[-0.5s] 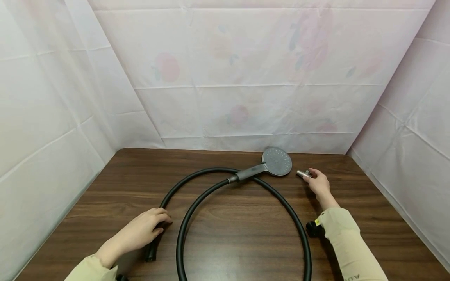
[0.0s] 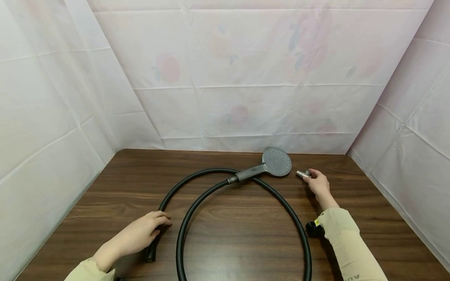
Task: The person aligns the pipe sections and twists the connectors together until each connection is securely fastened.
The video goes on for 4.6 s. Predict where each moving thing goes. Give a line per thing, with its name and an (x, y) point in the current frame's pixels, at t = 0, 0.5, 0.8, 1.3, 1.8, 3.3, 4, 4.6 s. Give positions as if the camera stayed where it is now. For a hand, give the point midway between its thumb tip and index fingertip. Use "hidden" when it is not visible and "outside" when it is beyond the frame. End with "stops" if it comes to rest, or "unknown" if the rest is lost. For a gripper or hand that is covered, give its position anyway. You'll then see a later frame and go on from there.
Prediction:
black shower hose with grey shower head: (150, 253) (150, 253) (150, 252) (150, 252) (150, 252) (152, 251) (154, 248) (157, 244)
left hand: (159, 230) (155, 237) (151, 240) (147, 242) (145, 246) (145, 244) (147, 241) (150, 239)

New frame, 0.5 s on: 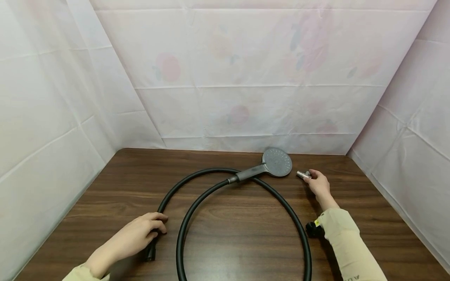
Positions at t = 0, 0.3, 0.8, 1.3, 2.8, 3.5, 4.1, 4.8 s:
black shower hose with grey shower head: (150, 252) (150, 251) (150, 252) (150, 252) (152, 251) (154, 248) (157, 244) (162, 240)
left hand: (155, 237) (152, 239) (147, 242) (145, 245) (145, 243) (147, 240) (151, 239) (156, 236)

